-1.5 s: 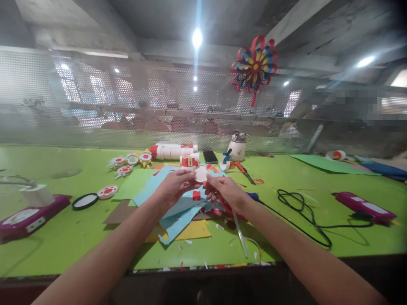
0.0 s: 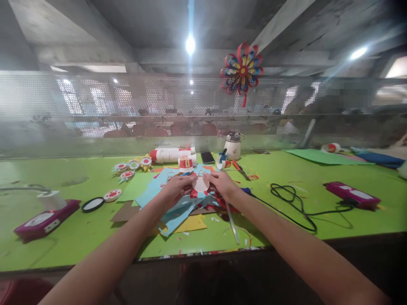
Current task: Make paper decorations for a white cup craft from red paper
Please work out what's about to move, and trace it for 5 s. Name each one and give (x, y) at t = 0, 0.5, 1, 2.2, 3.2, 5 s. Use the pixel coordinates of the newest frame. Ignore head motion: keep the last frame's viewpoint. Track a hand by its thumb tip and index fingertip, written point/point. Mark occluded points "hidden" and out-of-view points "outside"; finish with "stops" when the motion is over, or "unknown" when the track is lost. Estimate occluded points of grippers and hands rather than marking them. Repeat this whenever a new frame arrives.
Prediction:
white paper disc with red tabs: (201, 184) (195, 181) (179, 176) (191, 187) (185, 191) (177, 193)
left hand: (198, 178)/(200, 180) (193, 176)/(194, 177) (174, 167)/(175, 166) (187, 187)/(188, 183) (181, 190)/(182, 186) (167, 172)/(164, 170)
right hand: (201, 173)/(204, 182) (209, 163)/(205, 178) (212, 165)/(211, 174) (198, 184)/(201, 192) (201, 181)/(202, 189) (201, 180)/(205, 189)

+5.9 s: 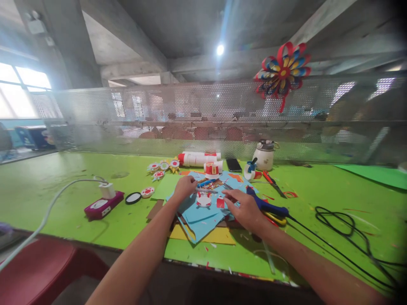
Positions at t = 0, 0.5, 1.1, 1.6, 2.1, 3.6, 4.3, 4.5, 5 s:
right hand: (226, 199)/(221, 195) (224, 202)/(219, 200) (223, 202)/(221, 211) (221, 203)/(218, 207) (230, 192)/(227, 198) (269, 169)/(267, 165) (266, 170)/(263, 168) (254, 177)/(253, 178) (230, 214)/(226, 213)

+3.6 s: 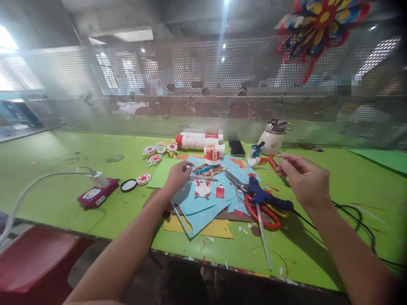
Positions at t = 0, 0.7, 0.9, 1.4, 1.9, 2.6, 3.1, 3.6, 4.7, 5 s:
left hand: (190, 170)/(194, 168) (193, 169)/(192, 176) (200, 173)/(197, 178) (204, 205)/(211, 178) (202, 203)/(216, 182) (205, 184)/(214, 176) (197, 171)/(202, 167) (205, 187)/(203, 183) (186, 175)/(184, 157) unknown
right hand: (281, 162)/(278, 156) (277, 162)/(273, 159) (262, 171)/(259, 171) (230, 207)/(225, 205) (224, 205)/(225, 211) (223, 202)/(224, 208) (225, 206)/(227, 212) (225, 204)/(228, 208) (230, 197)/(228, 198) (231, 196)/(229, 197)

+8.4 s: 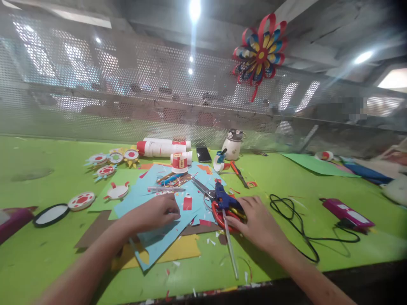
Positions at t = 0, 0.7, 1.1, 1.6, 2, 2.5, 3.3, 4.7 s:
left hand: (179, 214)/(178, 220) (178, 216)/(177, 219) (177, 221)/(177, 220) (177, 222)/(178, 219) (178, 225)/(179, 220) (176, 237)/(180, 222) (178, 225)/(181, 219) (156, 192)/(156, 197)
right hand: (228, 213)/(235, 200) (228, 219)/(232, 199) (230, 215)/(230, 195) (230, 211)/(231, 190) (225, 211)/(226, 193) (199, 239)/(199, 233) (189, 250)/(188, 249) (195, 226)/(190, 231)

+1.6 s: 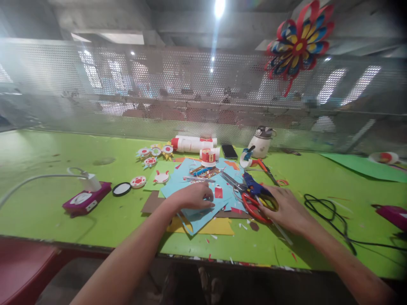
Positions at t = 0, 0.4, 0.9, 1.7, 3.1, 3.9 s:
left hand: (213, 206)/(212, 204) (213, 208)/(213, 205) (213, 216)/(214, 206) (214, 208)/(215, 204) (199, 177)/(196, 183) (212, 202)/(207, 202)
right hand: (261, 204)/(261, 185) (257, 202)/(258, 186) (235, 220)/(234, 216) (224, 229)/(223, 229) (230, 209)/(225, 213) (228, 230)/(228, 231)

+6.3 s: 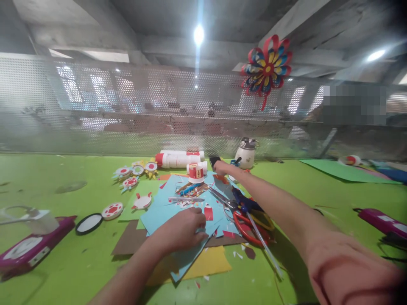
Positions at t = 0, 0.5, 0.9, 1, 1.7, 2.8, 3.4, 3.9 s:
stack of light blue and colored paper sheets: (185, 215) (185, 215) (185, 215) (185, 215) (185, 215) (189, 206) stops
left hand: (205, 236)/(203, 232) (205, 237)/(205, 231) (206, 237)/(205, 232) (206, 236)/(205, 232) (208, 256)/(205, 235) (193, 218)/(193, 221) (191, 210)/(193, 211) (193, 225)/(197, 221)

